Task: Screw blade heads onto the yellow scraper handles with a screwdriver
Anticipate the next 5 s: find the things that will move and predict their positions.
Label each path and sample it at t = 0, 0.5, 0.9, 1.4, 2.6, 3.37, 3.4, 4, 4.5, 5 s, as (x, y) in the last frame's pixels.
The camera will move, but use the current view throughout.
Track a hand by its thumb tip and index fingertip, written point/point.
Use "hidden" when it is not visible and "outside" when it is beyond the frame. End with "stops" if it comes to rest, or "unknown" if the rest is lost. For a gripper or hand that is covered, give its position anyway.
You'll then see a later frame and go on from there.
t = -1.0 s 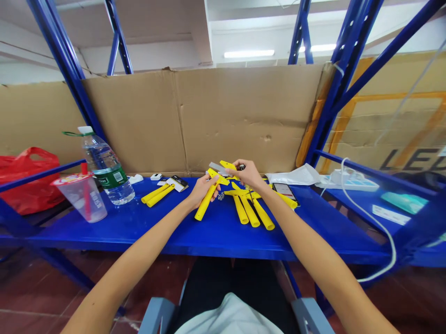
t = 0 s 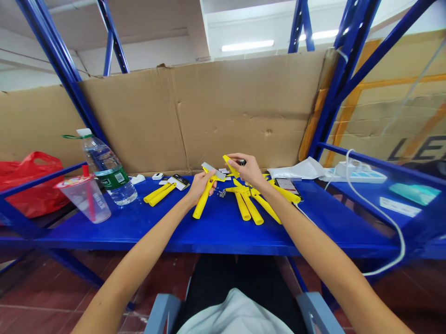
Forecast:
yellow blade clamp plate: (231, 165) (220, 166) (216, 168) (217, 173) stops
right hand: (227, 160)/(225, 158) (225, 159)/(233, 162) (221, 165)/(231, 169) (220, 171)/(224, 171) (218, 172)/(224, 175) (219, 170)/(221, 173) stops

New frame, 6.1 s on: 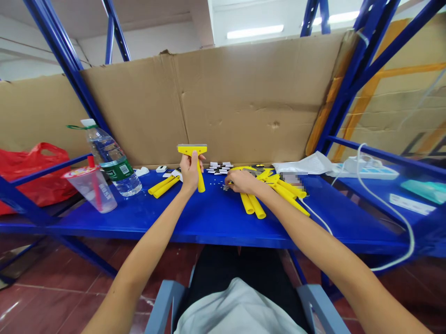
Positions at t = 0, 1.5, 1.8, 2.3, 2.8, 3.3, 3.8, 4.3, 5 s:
yellow scraper handle: (197, 168) (207, 180) (208, 182) (207, 189) (208, 190) (205, 182) (205, 181) (207, 186) (210, 196)
yellow blade clamp plate: (192, 149) (211, 162) (213, 164) (214, 170) (215, 172) (207, 164) (207, 162) (213, 168) (227, 184)
metal scraper blade: (192, 145) (212, 159) (214, 161) (212, 161) (210, 161) (207, 161) (208, 160) (215, 165) hidden
left hand: (197, 149)/(198, 155) (215, 162)/(213, 166) (219, 164)/(214, 168) (221, 172)/(220, 175) (221, 174)/(221, 175) (210, 165)/(211, 167) (211, 163)/(210, 166) (216, 170)/(216, 172) (227, 184)/(228, 186)
right hand: (230, 185)/(226, 186) (228, 186)/(228, 187) (229, 187)/(229, 187) (223, 175)/(223, 175) (223, 177)/(221, 177) (228, 177)/(224, 177) (229, 187)/(226, 188) (227, 182)/(227, 182) (224, 176)/(223, 178)

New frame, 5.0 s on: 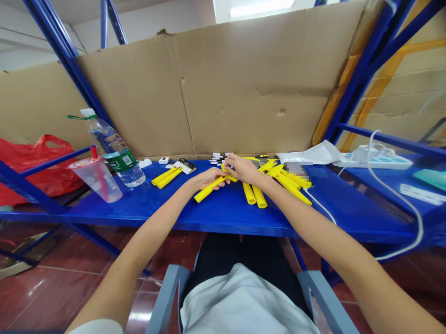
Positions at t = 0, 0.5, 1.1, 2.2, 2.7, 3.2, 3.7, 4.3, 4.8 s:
yellow scraper handle: (213, 186) (211, 184) (211, 185) (215, 190) (214, 187) (214, 183) (224, 168) (227, 162) (203, 159)
yellow blade clamp plate: (229, 174) (226, 171) (227, 172) (235, 182) (234, 177) (230, 168) (234, 163) (233, 161) (210, 140)
metal scraper blade: hidden hidden hidden (239, 182) (238, 177) hidden hidden hidden (212, 135)
black and yellow screwdriver: hidden (237, 163) (244, 181) (238, 165) (239, 164) hidden hidden hidden hidden
left hand: (230, 175)/(231, 176) (228, 173)/(228, 176) (228, 173)/(227, 178) (239, 183)/(233, 189) (236, 178)/(232, 185) (235, 172)/(233, 167) (229, 172)/(238, 162) (226, 169)/(234, 165) (209, 147)/(205, 139)
right hand: (226, 167)/(226, 169) (230, 169)/(231, 168) (246, 192)/(244, 191) (232, 174)/(231, 170) (225, 173)/(236, 172) (232, 169)/(235, 169) (235, 161)/(236, 162) (232, 155)/(235, 158) (231, 176)/(231, 173)

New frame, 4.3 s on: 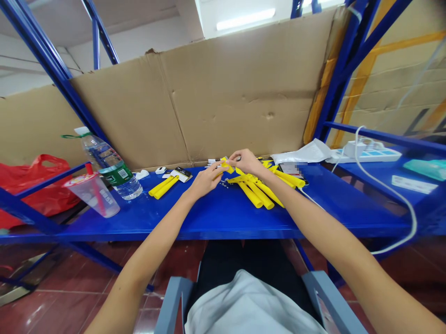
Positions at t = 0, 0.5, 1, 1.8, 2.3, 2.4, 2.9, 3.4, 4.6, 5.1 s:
yellow scraper handle: (222, 168) (197, 167) (198, 170) (202, 170) (203, 174) (204, 173) (204, 176) (203, 177) (198, 170) (199, 172)
yellow blade clamp plate: (227, 166) (202, 148) (207, 151) (208, 152) (212, 159) (213, 158) (214, 158) (214, 159) (206, 150) (208, 152)
metal scraper blade: hidden (204, 143) (207, 145) (209, 148) (213, 155) (214, 155) (215, 153) (215, 154) (206, 145) (209, 148)
left hand: (221, 175)/(228, 170) (202, 155)/(198, 148) (202, 162)/(200, 151) (208, 160)/(203, 153) (210, 164)/(207, 157) (211, 164)/(208, 157) (213, 166)/(210, 159) (212, 167)/(208, 161) (202, 160)/(199, 151) (204, 162)/(200, 154)
right hand: (226, 161)/(229, 163) (227, 181)/(227, 179) (229, 187)/(227, 187) (227, 185)/(227, 186) (223, 171)/(222, 171) (224, 165)/(224, 165) (224, 162)/(223, 161) (223, 162)/(225, 160) (234, 182)/(231, 183) (236, 184)/(235, 183)

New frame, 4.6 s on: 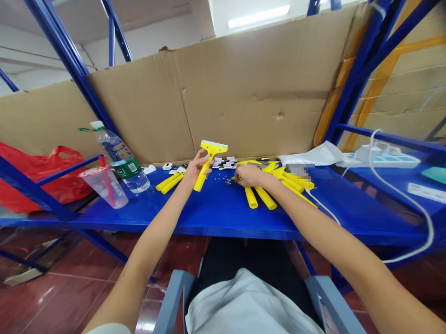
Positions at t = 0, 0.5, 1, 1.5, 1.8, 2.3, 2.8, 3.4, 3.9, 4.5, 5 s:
yellow scraper handle: (205, 167) (206, 168) (206, 168) (212, 177) (212, 178) stops
yellow blade clamp plate: (214, 148) (216, 150) (216, 149) (224, 160) (225, 161) (227, 163) stops
metal scraper blade: (215, 143) (217, 145) (216, 145) (225, 156) hidden hidden hidden hidden hidden hidden hidden
left hand: (210, 158)/(207, 148) (212, 159)/(208, 152) (212, 158)/(208, 151) (221, 166)/(220, 159) (223, 168)/(222, 161) (226, 171)/(225, 164) stops
right hand: (240, 181)/(237, 182) (242, 183)/(241, 182) (234, 169)/(233, 167) (230, 159)/(227, 160) (230, 161)/(228, 162) (229, 162)/(228, 163) (229, 162)/(227, 163) (229, 163)/(230, 162) (228, 164)/(229, 165) (228, 163)/(229, 164) (226, 164)/(230, 161)

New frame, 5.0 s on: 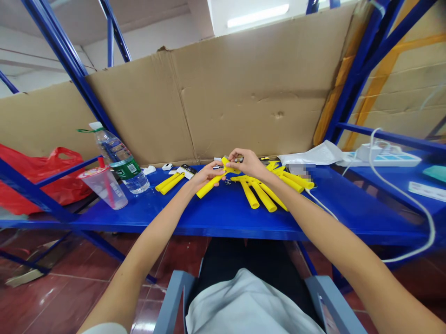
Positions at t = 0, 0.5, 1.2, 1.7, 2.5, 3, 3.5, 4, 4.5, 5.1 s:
yellow scraper handle: (212, 182) (213, 180) (213, 181) (213, 179) (206, 166) (209, 169) (209, 169) (205, 167) stops
yellow blade clamp plate: (229, 165) (225, 161) (226, 162) (225, 159) (210, 151) (216, 152) (215, 153) (210, 149) stops
metal scraper blade: hidden hidden hidden (227, 155) (210, 147) (218, 148) (217, 149) (211, 145) stops
black and yellow screwdriver: (238, 159) (236, 160) (238, 161) (241, 157) (245, 145) (246, 144) (243, 146) (239, 145) stops
left hand: (226, 173)/(223, 166) (225, 170)/(222, 163) (227, 171)/(223, 164) (224, 168)/(220, 161) (210, 157)/(204, 152) (215, 160)/(211, 154) (215, 160)/(210, 154) (210, 158)/(205, 152) stops
right hand: (225, 164)/(229, 161) (227, 161)/(227, 162) (226, 162)/(229, 162) (223, 157)/(235, 161) (240, 142)/(250, 139) (242, 140)/(249, 136) (240, 144)/(246, 139) (234, 149)/(239, 140) (235, 148)/(239, 141) (232, 150)/(239, 144)

